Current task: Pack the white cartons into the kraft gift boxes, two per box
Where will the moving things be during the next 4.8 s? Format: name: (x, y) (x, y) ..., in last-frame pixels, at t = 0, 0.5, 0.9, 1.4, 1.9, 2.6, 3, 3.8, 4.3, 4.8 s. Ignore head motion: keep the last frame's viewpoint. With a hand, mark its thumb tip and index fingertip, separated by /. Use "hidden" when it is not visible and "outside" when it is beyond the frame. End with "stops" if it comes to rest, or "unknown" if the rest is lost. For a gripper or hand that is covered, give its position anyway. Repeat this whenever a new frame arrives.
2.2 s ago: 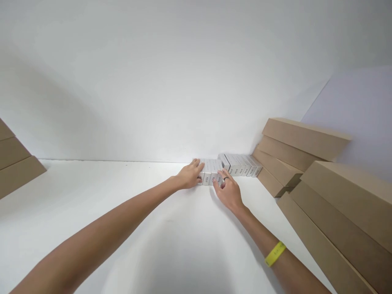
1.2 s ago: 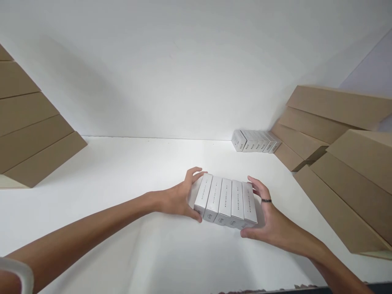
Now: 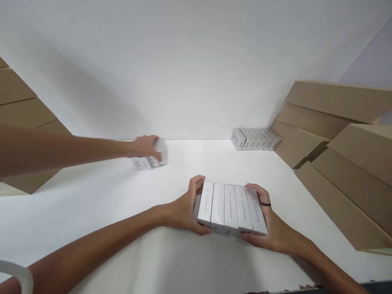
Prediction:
bunch of white cartons: (232, 209) (233, 209) (234, 211) (236, 207) (239, 209) (236, 225) (236, 225) (223, 224) (225, 226) (218, 227)
left hand: (210, 233)/(210, 181) (211, 237)/(209, 178) (227, 238)/(202, 191) (226, 223)/(208, 194) (217, 214)/(205, 188) (241, 285)/(222, 201) (227, 286)/(225, 203) (200, 289)/(214, 195) unknown
right hand: (243, 233)/(245, 188) (247, 240)/(251, 186) (249, 245)/(256, 188) (245, 242)/(253, 187) (262, 247)/(262, 185) (247, 260)/(246, 206) (257, 268)/(245, 187) (247, 277)/(232, 193) (241, 279)/(228, 196) (232, 278)/(224, 197)

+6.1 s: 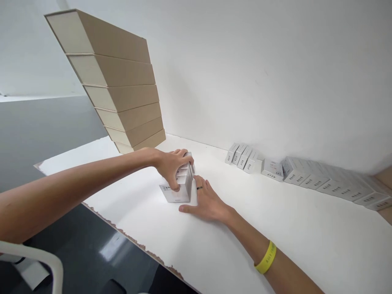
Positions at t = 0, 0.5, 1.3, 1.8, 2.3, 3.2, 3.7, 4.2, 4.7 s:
bunch of white cartons: (179, 181) (179, 177) (179, 172) (177, 178) stops
white carton: hidden hidden (172, 147) (172, 149) (172, 149) (212, 187) (208, 180) stops
right hand: (179, 213)/(194, 177) (200, 237)/(209, 193) (230, 266)/(229, 215) (227, 263)/(227, 217) (226, 263)/(226, 219) (239, 282)/(237, 229) (243, 284)/(239, 230) (240, 276)/(236, 227) (236, 282)/(231, 234)

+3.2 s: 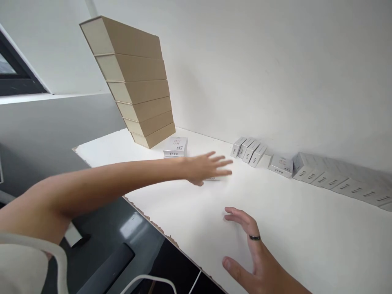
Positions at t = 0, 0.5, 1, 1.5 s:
left hand: (204, 183)/(227, 175) (178, 155)/(187, 135) (167, 160)/(169, 146) (169, 162)/(172, 138)

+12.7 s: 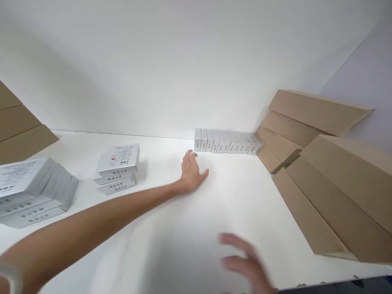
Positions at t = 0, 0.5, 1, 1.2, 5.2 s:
kraft gift box: (352, 171) (314, 198) (275, 225) (221, 224) (211, 215)
left hand: (208, 169)/(199, 155) (158, 268)/(170, 212) (178, 252)/(177, 202) (171, 245)/(173, 222) (126, 178)/(108, 168)

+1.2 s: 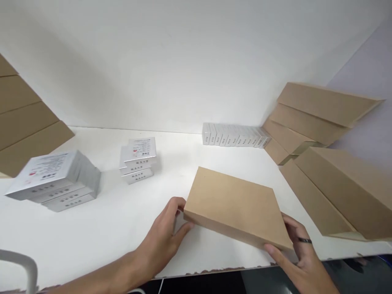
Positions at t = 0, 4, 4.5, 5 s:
kraft gift box: (236, 208) (227, 199) stops
white carton: (140, 151) (140, 151) (142, 150) (230, 162)
left hand: (191, 227)/(191, 207) (145, 169)/(129, 160) (155, 159)/(144, 149) (237, 171)/(227, 130)

